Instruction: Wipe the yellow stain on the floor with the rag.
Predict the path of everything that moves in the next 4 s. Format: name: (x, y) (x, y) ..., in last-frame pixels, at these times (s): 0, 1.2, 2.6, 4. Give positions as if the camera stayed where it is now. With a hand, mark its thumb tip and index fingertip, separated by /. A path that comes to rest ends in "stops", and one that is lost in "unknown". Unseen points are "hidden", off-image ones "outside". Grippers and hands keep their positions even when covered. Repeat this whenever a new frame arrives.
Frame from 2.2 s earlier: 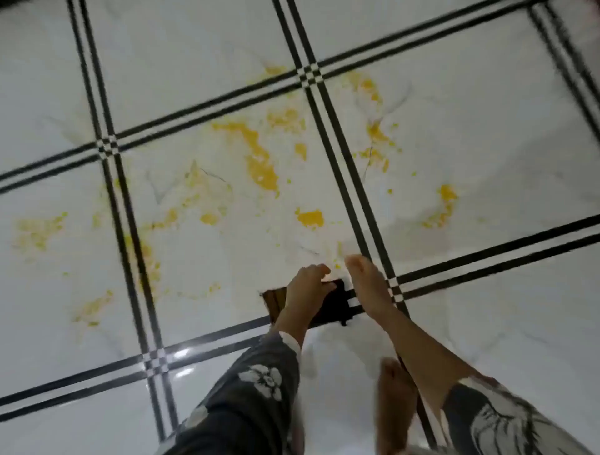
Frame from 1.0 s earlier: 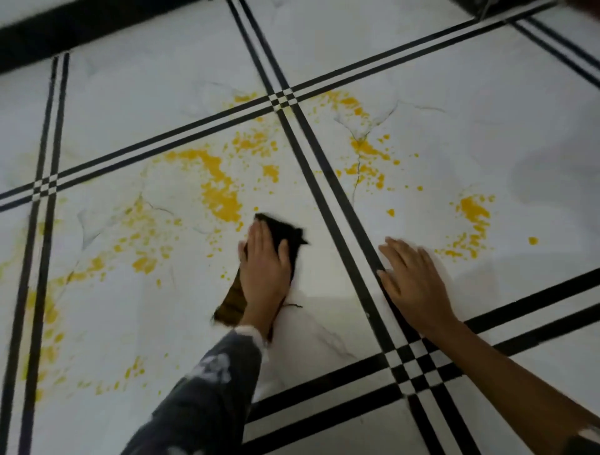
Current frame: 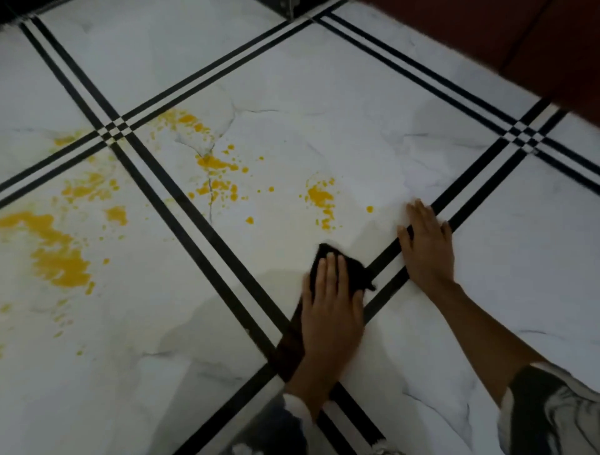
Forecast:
dark brown plaid rag: (321, 314) (235, 246) (88, 320) (226, 241)
left hand: (359, 292)/(340, 261) (259, 215)/(236, 201) (120, 292)/(118, 264) (154, 210)/(189, 206)
right hand: (403, 227)/(412, 204) (313, 174)/(316, 168) (163, 243)/(170, 221) (271, 183)/(283, 160)

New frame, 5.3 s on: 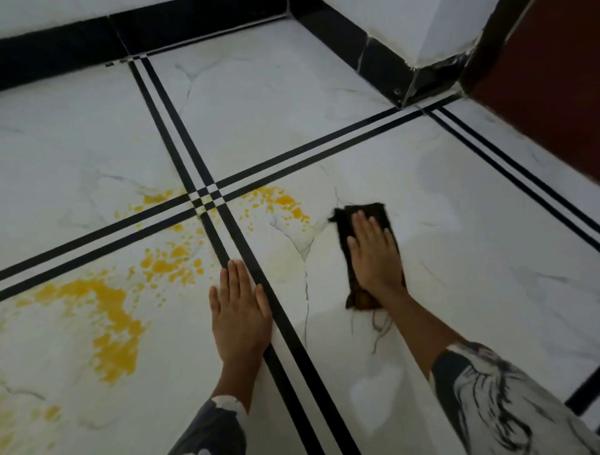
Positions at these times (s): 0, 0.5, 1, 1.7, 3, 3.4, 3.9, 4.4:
dark brown plaid rag: (370, 255) (387, 299) (321, 258) (321, 246) (278, 255) (248, 282) (220, 348) (180, 399)
left hand: (258, 287)/(236, 259) (261, 286)/(237, 261) (268, 275)/(242, 247) (311, 228)/(288, 202) (313, 225)/(288, 202) (280, 246)/(248, 225) (260, 306)/(232, 274) (213, 353)/(203, 328)
right hand: (356, 233)/(361, 219) (368, 271)/(378, 253) (300, 238)/(311, 214) (357, 225)/(359, 208) (356, 229)/(357, 206) (356, 229)/(356, 210) (337, 235)/(346, 213) (239, 295)/(246, 267)

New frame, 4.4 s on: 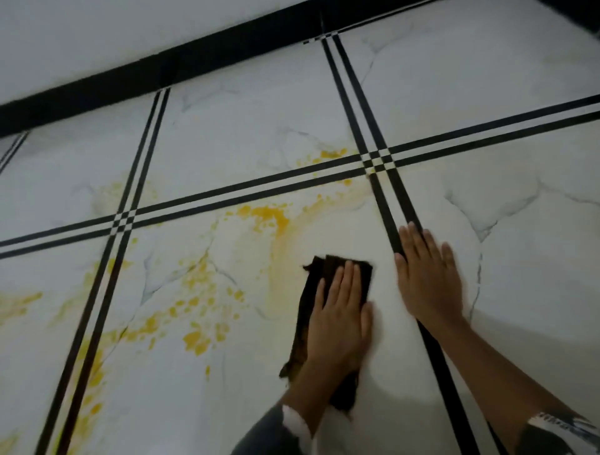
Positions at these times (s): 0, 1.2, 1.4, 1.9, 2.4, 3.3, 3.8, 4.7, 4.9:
dark brown plaid rag: (328, 326) (316, 437) outside (405, 396) (361, 345) (346, 236) (361, 204) (313, 198) (297, 183)
left hand: (367, 298)/(355, 276) (354, 399)/(316, 353) (478, 449)/(449, 382) (476, 390)/(457, 332) (410, 322)/(395, 280) (385, 205)/(370, 182) (399, 174)/(375, 158) (340, 167)/(320, 152) (322, 155)/(304, 142)
right hand: (399, 255)/(407, 233) (476, 352)/(477, 314) (497, 371)/(495, 330) (561, 439)/(545, 366) (511, 392)/(500, 337) (435, 203)/(434, 186) (457, 169)/(467, 151) (384, 167)/(388, 150) (384, 168)/(389, 149)

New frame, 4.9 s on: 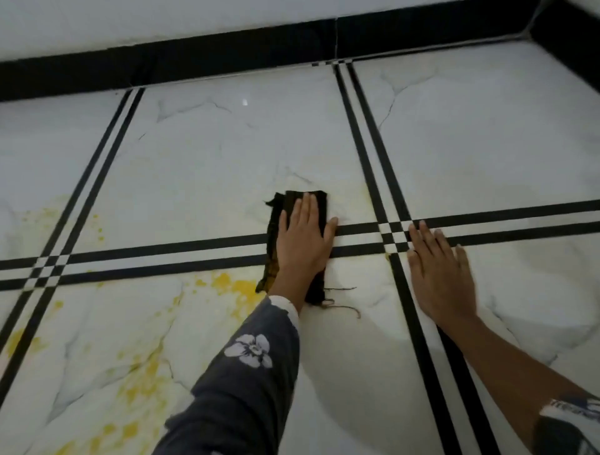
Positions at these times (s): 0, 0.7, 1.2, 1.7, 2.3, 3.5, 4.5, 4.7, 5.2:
dark brown plaid rag: (295, 247) (297, 349) (330, 222) (348, 240) (299, 312) outside outside outside outside
left hand: (331, 218)/(309, 195) (354, 323)/(329, 275) (371, 198)/(354, 176) (403, 226)/(389, 196) (357, 307)/(353, 263) outside/(111, 431) (306, 453)/(302, 397) outside/(326, 442) (202, 408)/(234, 379)
right hand: (411, 251)/(415, 224) (380, 258)/(385, 232) (446, 242)/(453, 215) (449, 240)/(457, 212) (445, 239)/(451, 218) (261, 360)/(266, 320) (321, 349)/(327, 307) (378, 363)/(382, 322) (391, 385)/(402, 321)

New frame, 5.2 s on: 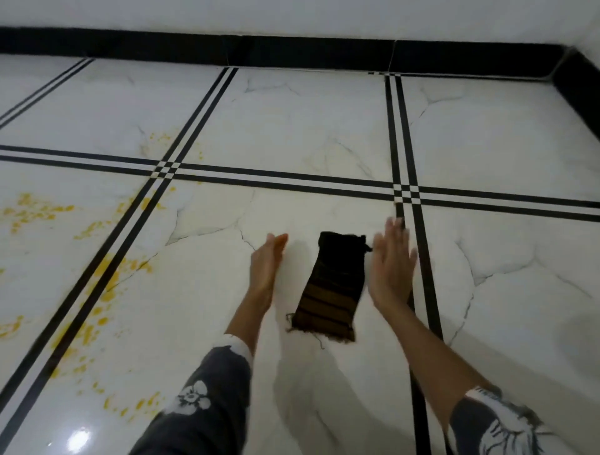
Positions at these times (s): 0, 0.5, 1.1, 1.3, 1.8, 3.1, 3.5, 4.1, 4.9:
dark brown plaid rag: (332, 286) (322, 221) (304, 209) (267, 211) (305, 222) (182, 408) (109, 408) (126, 363) (155, 255)
left hand: (272, 234)/(286, 235) (260, 247)/(250, 225) (257, 243)/(249, 222) (257, 242)/(248, 221) (256, 244)/(249, 224) (193, 380)/(169, 363) (119, 373)/(83, 365) (148, 336)/(132, 309) (187, 236)/(162, 219)
right hand: (381, 231)/(394, 214) (304, 208)/(304, 197) (284, 202)/(282, 184) (246, 206)/(241, 190) (287, 214)/(286, 197) (214, 313)/(221, 286) (209, 323)/(215, 292) (193, 308)/(201, 278) (235, 251)/(248, 231)

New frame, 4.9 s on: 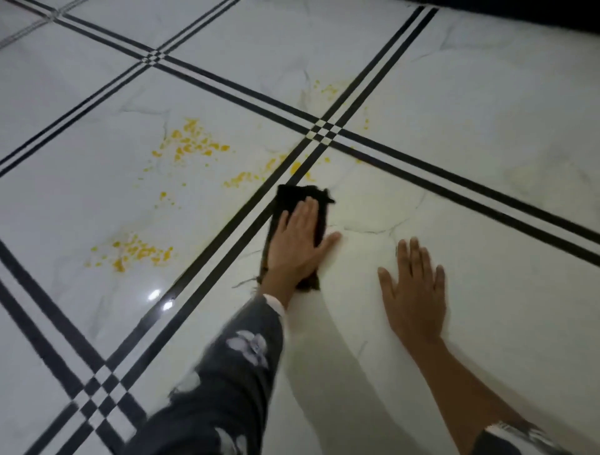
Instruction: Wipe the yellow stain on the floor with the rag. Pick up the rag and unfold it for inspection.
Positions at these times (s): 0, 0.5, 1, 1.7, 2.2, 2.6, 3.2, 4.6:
dark brown plaid rag: (294, 237) (433, 305) hidden hidden hidden hidden (27, 248) (160, 173)
left hand: (334, 229)/(311, 198) (386, 253)/(424, 259) unknown
right hand: (384, 270)/(402, 248) (538, 254)/(492, 297) unknown

